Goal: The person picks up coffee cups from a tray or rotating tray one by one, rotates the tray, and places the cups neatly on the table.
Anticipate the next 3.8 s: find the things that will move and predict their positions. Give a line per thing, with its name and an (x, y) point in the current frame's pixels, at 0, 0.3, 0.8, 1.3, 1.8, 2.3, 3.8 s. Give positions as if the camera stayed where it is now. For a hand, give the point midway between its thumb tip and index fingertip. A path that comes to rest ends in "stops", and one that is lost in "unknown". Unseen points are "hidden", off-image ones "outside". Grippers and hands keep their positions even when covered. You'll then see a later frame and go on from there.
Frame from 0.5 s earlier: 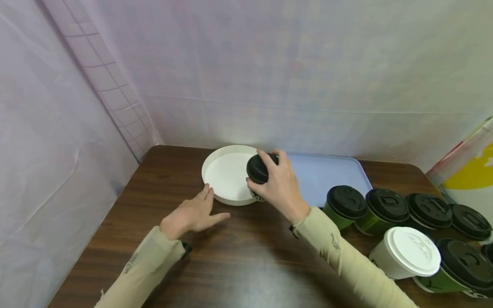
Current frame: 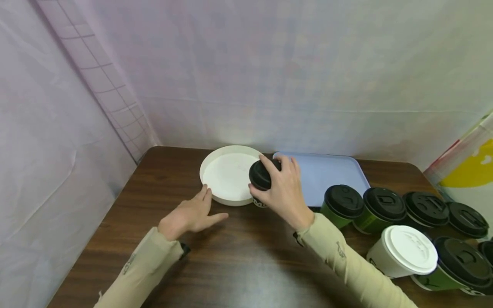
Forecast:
white coffee cup with black lid: (263, 181) (268, 187) (279, 198) (297, 219) (321, 235) (339, 246) (352, 247)
right hand: (253, 170) (257, 177) (267, 187) (283, 207) (308, 222) (328, 231) (343, 229)

